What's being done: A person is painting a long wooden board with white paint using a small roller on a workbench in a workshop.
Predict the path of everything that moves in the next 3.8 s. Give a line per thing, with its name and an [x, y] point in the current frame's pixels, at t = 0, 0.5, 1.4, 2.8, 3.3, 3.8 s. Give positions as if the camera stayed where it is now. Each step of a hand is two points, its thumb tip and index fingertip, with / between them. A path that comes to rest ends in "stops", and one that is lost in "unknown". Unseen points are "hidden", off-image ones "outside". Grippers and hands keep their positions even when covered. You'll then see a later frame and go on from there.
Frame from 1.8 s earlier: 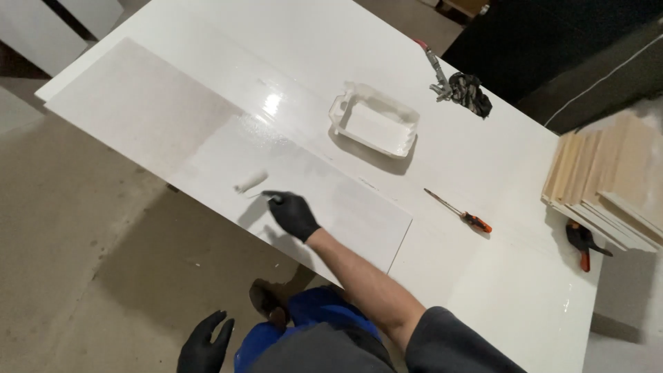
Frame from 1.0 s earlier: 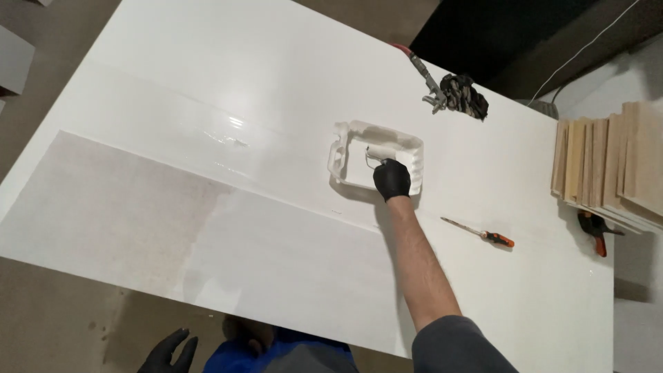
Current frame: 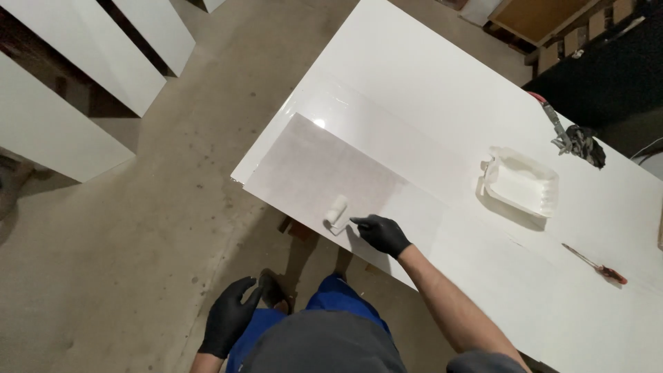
small white paint roller: [337, 212] [338, 222] [502, 179] [316, 201] [350, 229] [303, 206]
left hand: [259, 289]/[256, 280] [263, 284]/[258, 276] [300, 286]/[293, 277] [294, 272]/[285, 266] [253, 254]/[249, 248] [256, 259]/[251, 255]
right hand: [361, 229]/[351, 220] [360, 243]/[351, 233] [510, 189]/[498, 189] [338, 218]/[328, 210] [372, 250]/[363, 238] [324, 229]/[314, 216]

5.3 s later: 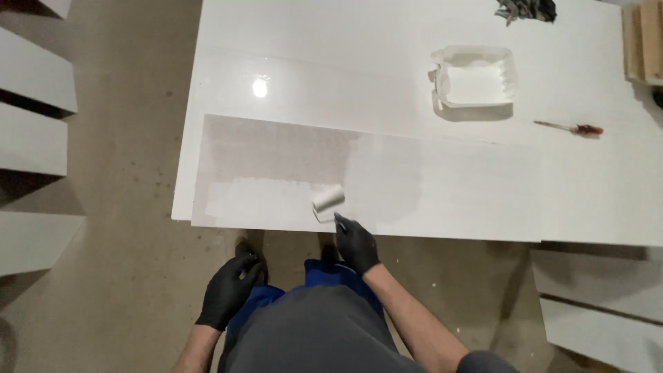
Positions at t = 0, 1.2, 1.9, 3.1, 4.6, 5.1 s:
small white paint roller: [328, 200] [349, 176] [349, 181] [334, 137] [302, 155] [293, 163]
left hand: [257, 267]/[255, 258] [249, 246]/[249, 234] [247, 248]/[246, 234] [256, 245]/[254, 233] [244, 251]/[242, 240] [232, 253]/[233, 241]
right hand: [338, 225]/[334, 214] [353, 201]/[352, 191] [341, 206]/[345, 195] [325, 158]/[327, 151] [292, 178]/[298, 168] [285, 189]/[290, 176]

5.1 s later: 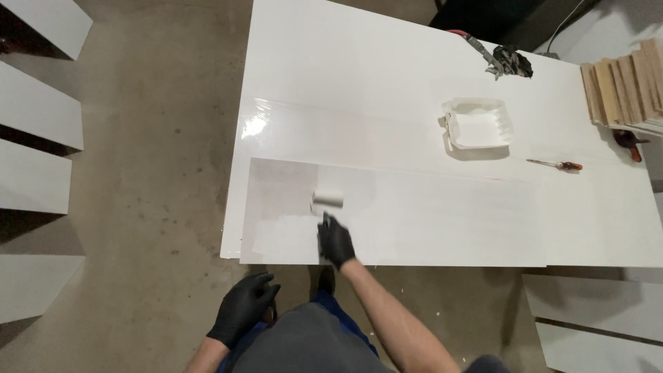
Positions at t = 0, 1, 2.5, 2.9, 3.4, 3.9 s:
small white paint roller: [327, 200] [313, 219] [404, 248] [375, 235] [376, 223] [364, 211]
left hand: [277, 288]/[274, 277] [270, 288]/[267, 276] [337, 297]/[328, 288] [338, 288]/[329, 281] stops
right hand: [321, 224]/[323, 212] [307, 245]/[309, 232] [432, 245]/[418, 245] [400, 238]/[387, 235] [402, 224]/[388, 222] [390, 207]/[377, 207]

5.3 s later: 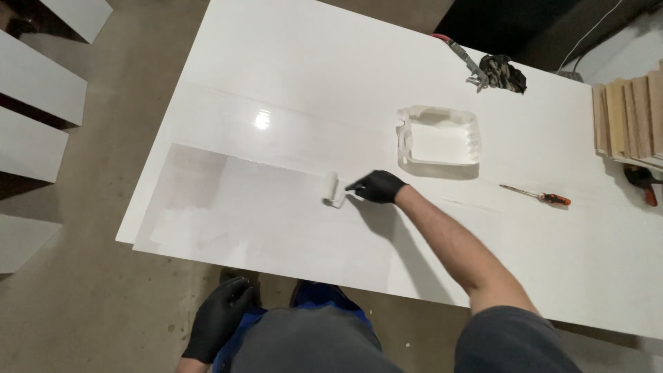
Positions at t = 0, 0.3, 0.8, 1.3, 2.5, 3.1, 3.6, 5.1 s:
small white paint roller: [331, 189] [390, 166] [429, 126] [437, 132] [193, 208] [176, 201] [172, 185] [167, 253]
left hand: [249, 291]/[248, 281] [245, 298]/[242, 288] [235, 317]/[235, 293] [229, 311]/[225, 296] [105, 288]/[116, 276] [81, 285]/[98, 273] [67, 287]/[86, 279] [55, 284]/[71, 286]
right hand: [358, 191]/[346, 189] [411, 184]/[406, 177] [436, 135]/[434, 133] [450, 149]/[443, 146] [187, 233]/[197, 225] [167, 226]/[179, 216] [162, 207]/[174, 198] [175, 289]/[176, 272]

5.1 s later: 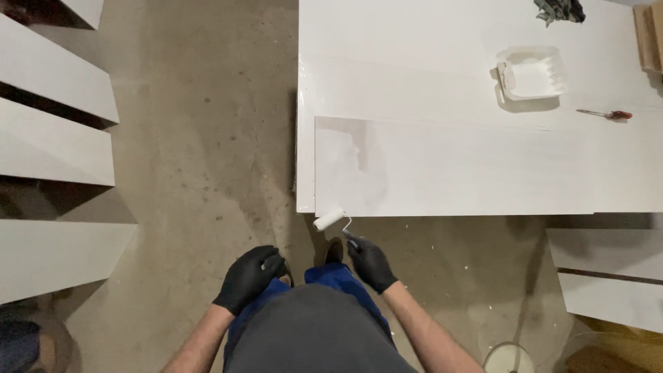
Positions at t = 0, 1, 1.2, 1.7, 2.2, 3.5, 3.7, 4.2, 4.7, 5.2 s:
small white paint roller: [330, 219] [343, 211] [316, 213] [366, 160] [327, 126] [329, 144] [343, 131] [343, 135] [318, 132] [332, 130]
left hand: [279, 258]/[281, 259] [310, 249]/[303, 245] [312, 249]/[304, 243] [318, 250]/[311, 244] [287, 223]/[284, 215] [271, 215]/[269, 207] [271, 214]/[268, 207] [264, 220]/[263, 214] [264, 214]/[264, 208] [258, 211]/[257, 205]
right hand: [350, 247]/[344, 233] [372, 214]/[361, 212] [345, 216]/[333, 213] [383, 184]/[375, 173] [330, 153]/[329, 140] [339, 169]/[338, 160] [364, 147]/[362, 138] [367, 129]/[362, 135] [341, 128]/[336, 135] [355, 126]/[349, 132]

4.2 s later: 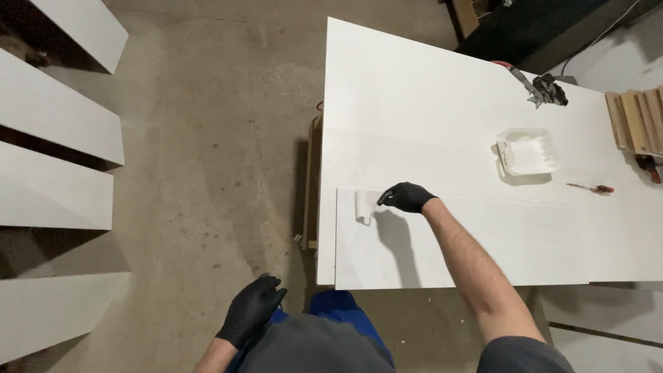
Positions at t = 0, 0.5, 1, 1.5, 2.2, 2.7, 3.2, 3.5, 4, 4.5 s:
small white paint roller: [362, 205] [338, 201] [352, 200] [385, 202] [377, 197] [402, 195] [525, 144] [508, 140] [508, 146] [372, 221]
left hand: [284, 291]/[281, 282] [284, 285]/[282, 276] [279, 282]/[276, 273] [293, 280]/[290, 271] [356, 297]/[343, 290] [350, 293]/[340, 283] [380, 294]/[373, 286] [402, 309]/[394, 301] [434, 304]/[417, 300] [407, 314]/[393, 308]
right hand: [386, 201]/[380, 206] [362, 200]/[356, 205] [374, 198]/[368, 203] [408, 202]/[402, 206] [399, 194]/[391, 198] [422, 204]/[414, 200] [536, 157]/[524, 151] [516, 150]/[508, 153] [526, 163]/[516, 157] [394, 222]/[383, 220]

